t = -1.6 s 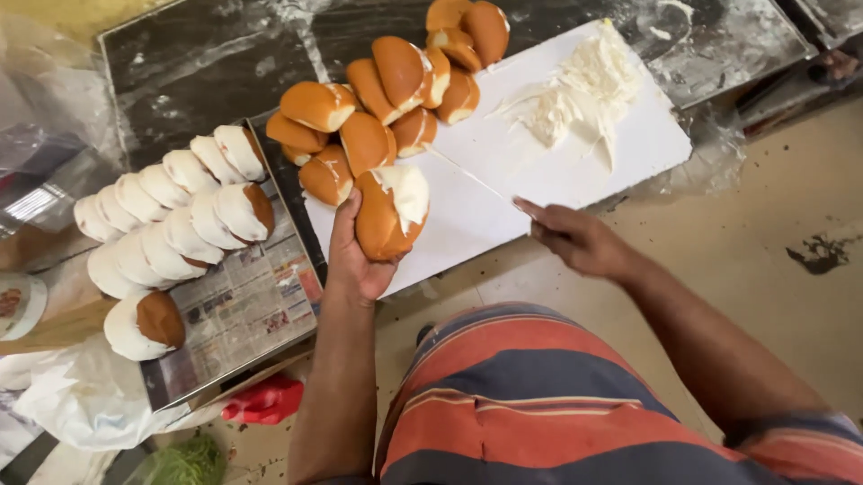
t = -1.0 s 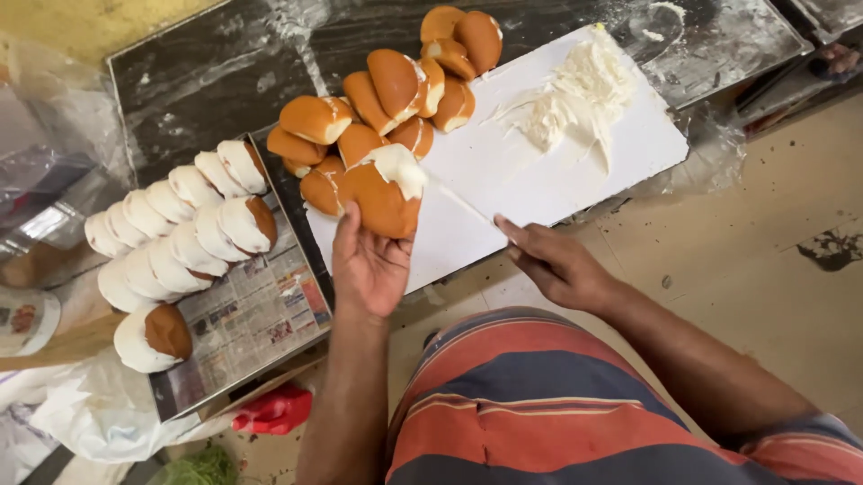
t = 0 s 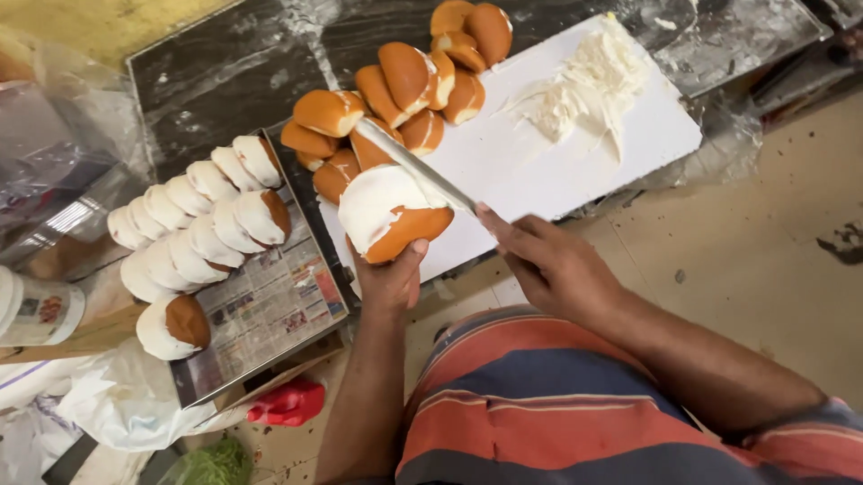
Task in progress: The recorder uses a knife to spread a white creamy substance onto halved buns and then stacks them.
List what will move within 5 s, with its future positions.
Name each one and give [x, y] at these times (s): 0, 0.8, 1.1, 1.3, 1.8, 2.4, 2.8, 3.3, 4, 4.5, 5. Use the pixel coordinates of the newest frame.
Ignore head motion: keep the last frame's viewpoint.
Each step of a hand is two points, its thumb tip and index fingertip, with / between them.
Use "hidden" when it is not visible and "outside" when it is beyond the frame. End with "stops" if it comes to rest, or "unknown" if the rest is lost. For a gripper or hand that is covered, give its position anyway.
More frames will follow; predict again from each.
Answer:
long knife with blue handle: [445, 189] [409, 194] [397, 271] [440, 262] [414, 175] [437, 207] [431, 205] [415, 202] [446, 259] [589, 209] [599, 215]
halved bun: [391, 213] [402, 216] [377, 217] [375, 217] [403, 229] [386, 218] [342, 221] [361, 231] [331, 245] [277, 214] [277, 202]
left hand: [422, 242]/[380, 200] [443, 247]/[381, 200] [420, 241]/[351, 198] [379, 236]/[360, 214] [359, 229]/[395, 211] [354, 231]/[377, 206] [337, 253]/[348, 221] [400, 264]/[355, 226] [353, 254]/[317, 245] [301, 222]/[272, 242] [289, 205]/[274, 256]
right hand: [503, 257]/[478, 207] [457, 272]/[437, 210] [475, 315]/[427, 270] [496, 309]/[457, 262] [459, 244]/[443, 197] [504, 252]/[465, 214] [484, 252]/[459, 226] [446, 263]/[427, 208] [497, 312]/[475, 283] [612, 259]/[606, 222] [627, 263]/[621, 230]

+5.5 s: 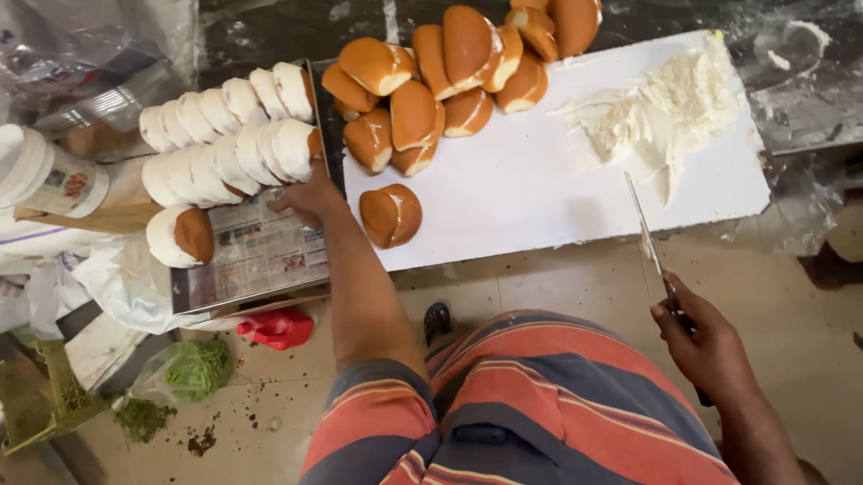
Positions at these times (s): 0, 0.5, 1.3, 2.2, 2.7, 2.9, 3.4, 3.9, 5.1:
long knife with blue handle: [650, 245] [657, 258] [649, 234] [719, 213] [671, 218] [589, 237] [532, 263] [525, 230] [558, 188]
halved bun: [297, 148] [340, 138] stops
halved bun: [469, 44] [469, 44] hidden [476, 220] [474, 215] [473, 223] [411, 233] [447, 228] [430, 187]
left hand: [320, 149]/[268, 203] [337, 170]/[285, 183] [632, 66]/[629, 25] [457, 212]/[464, 190] [451, 221]/[455, 191] [441, 208]/[466, 190] [383, 212]/[434, 198] [416, 204]/[455, 188] [392, 162]/[425, 149]
right hand: [657, 312]/[665, 275] [662, 319]/[673, 283] [629, 294]/[642, 274] [721, 284]/[738, 247] [691, 270]/[687, 251] [617, 289]/[603, 258] [595, 289]/[564, 265] [586, 275]/[554, 233] [592, 235]/[565, 189]

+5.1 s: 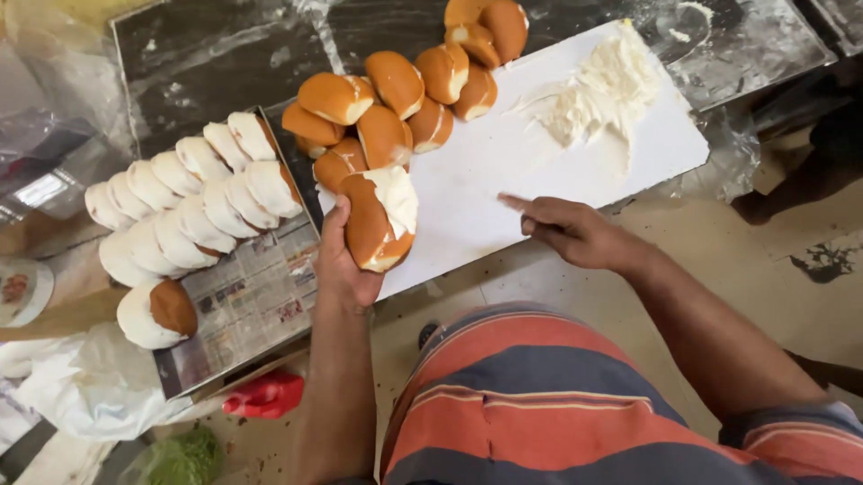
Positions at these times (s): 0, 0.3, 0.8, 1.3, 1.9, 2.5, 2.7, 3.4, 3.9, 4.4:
long knife with blue handle: [499, 198] [457, 246] [425, 224] [415, 219] [413, 210] [370, 333] [404, 199] [423, 191] [392, 239] [421, 208]
halved bun: [379, 218] [359, 205] [335, 196] [347, 236] [374, 244] [344, 245] [355, 254] [365, 244] [349, 226] [326, 243]
left hand: [336, 202]/[366, 185] [324, 199]/[352, 184] [310, 220]/[327, 192] [377, 255]/[361, 225] [414, 268]/[339, 226] [359, 256]/[312, 233] [316, 255]/[336, 228] [318, 234]/[351, 215] [314, 255]/[333, 215] [358, 276]/[316, 238]
right hand: [539, 235]/[505, 197] [528, 260]/[487, 245] [492, 272]/[460, 244] [475, 288]/[448, 237] [444, 272]/[425, 220] [465, 354]/[409, 317] [455, 265]/[427, 213] [484, 230]/[448, 193] [472, 269]/[425, 245] [455, 259]/[435, 209]

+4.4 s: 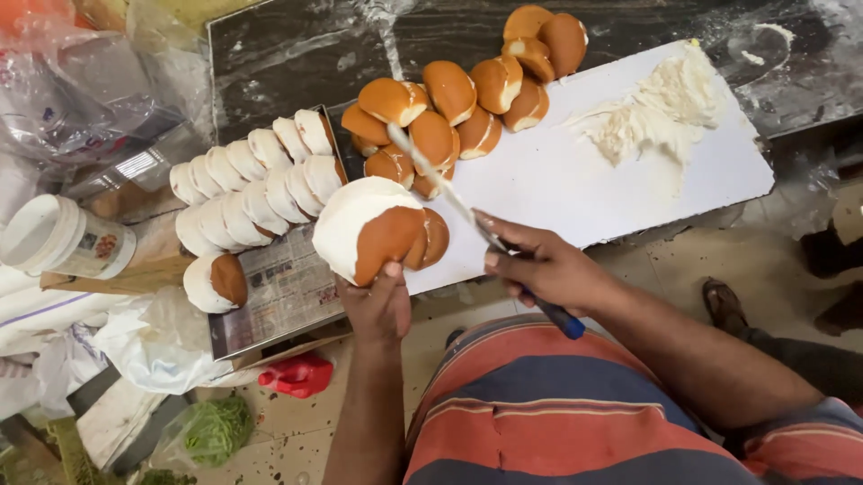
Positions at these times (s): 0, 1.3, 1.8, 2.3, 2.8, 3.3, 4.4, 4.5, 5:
long knife with blue handle: [461, 207] [513, 220] [610, 229] [689, 211] [674, 164] [611, 234] [559, 219] [571, 204] [534, 199]
halved bun: [369, 230] [238, 270] [256, 247] stops
halved bun: [392, 101] [392, 101] [392, 101] [392, 101] [392, 101] [401, 91] [436, 181] [443, 186] [459, 172]
left hand: [394, 265]/[360, 226] [265, 265]/[241, 290] [329, 217]/[297, 222] [422, 220]/[396, 219] [431, 218]/[390, 198] [393, 88]/[357, 89] [403, 162]/[453, 158] [402, 162]/[451, 156] [436, 146]/[457, 135]
right hand: [489, 260]/[475, 210] [546, 274]/[533, 232] [605, 265]/[607, 241] [690, 265]/[704, 233] [708, 222]/[694, 188] [638, 269]/[621, 255] [613, 254]/[580, 232] [624, 242]/[587, 218] [587, 251]/[560, 216]

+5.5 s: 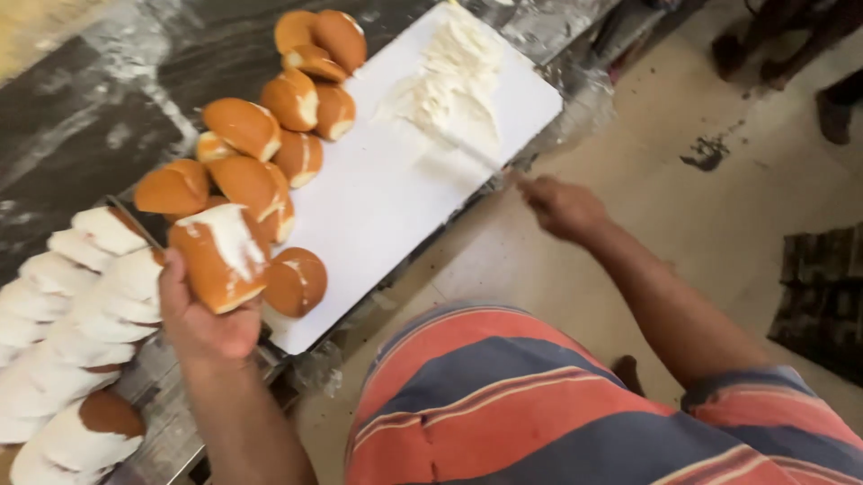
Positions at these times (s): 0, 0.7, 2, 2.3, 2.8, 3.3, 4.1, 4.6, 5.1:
long knife with blue handle: [485, 162] [412, 233] [387, 239] [352, 215] [384, 208] [353, 176] [288, 261] [352, 191] [361, 227]
halved bun: [220, 256] [289, 252] [237, 222] [264, 209] [227, 221] [289, 249] [295, 252] [309, 273] [277, 271]
left hand: [168, 257]/[198, 224] [248, 248]/[277, 217] [201, 238]/[225, 209] [241, 241]/[260, 208] [225, 256]/[237, 220] [331, 269]/[259, 232] [346, 263]/[248, 243] [257, 265]/[299, 236] [235, 272]/[271, 244]
right hand: [534, 207]/[517, 190] [448, 270]/[426, 237] [447, 268]/[410, 248] [410, 268]/[382, 227] [434, 264]/[407, 225] [422, 249]/[387, 202] [392, 319]/[335, 265] [399, 251]/[371, 204] [426, 269]/[391, 244]

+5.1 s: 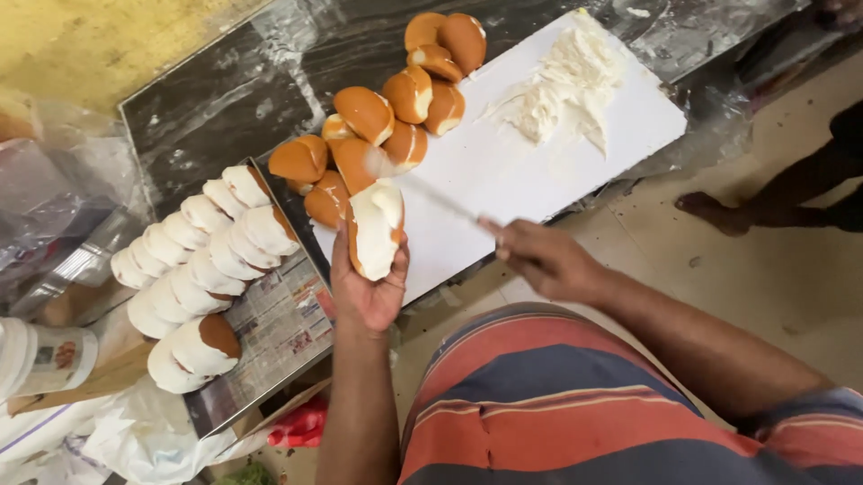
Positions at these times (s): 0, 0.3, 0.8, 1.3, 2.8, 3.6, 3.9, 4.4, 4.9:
long knife with blue handle: [452, 206] [436, 193] [417, 223] [454, 205] [406, 246] [488, 218] [516, 217] [571, 182] [570, 136]
halved bun: [375, 230] [391, 226] [364, 207] [357, 223] [329, 247] [229, 319] [224, 317] [232, 319] [232, 319]
halved bun: [326, 201] [326, 201] [326, 201] [326, 201] [326, 201] [326, 201] [326, 201] [304, 193] [354, 71]
left hand: [340, 226]/[372, 209] [350, 219]/[379, 201] [353, 238]/[364, 210] [381, 255]/[342, 225] [339, 257]/[309, 256] [250, 313]/[229, 341] [237, 313]/[210, 372] [324, 197]/[327, 206] [297, 201]/[305, 183]
right hand: [504, 256]/[477, 225] [498, 240]/[464, 203] [475, 264]/[448, 237] [481, 249]/[467, 204] [447, 284]/[425, 250] [504, 251]/[492, 218] [533, 252]/[528, 220] [584, 227]/[585, 192] [622, 176]/[591, 149]

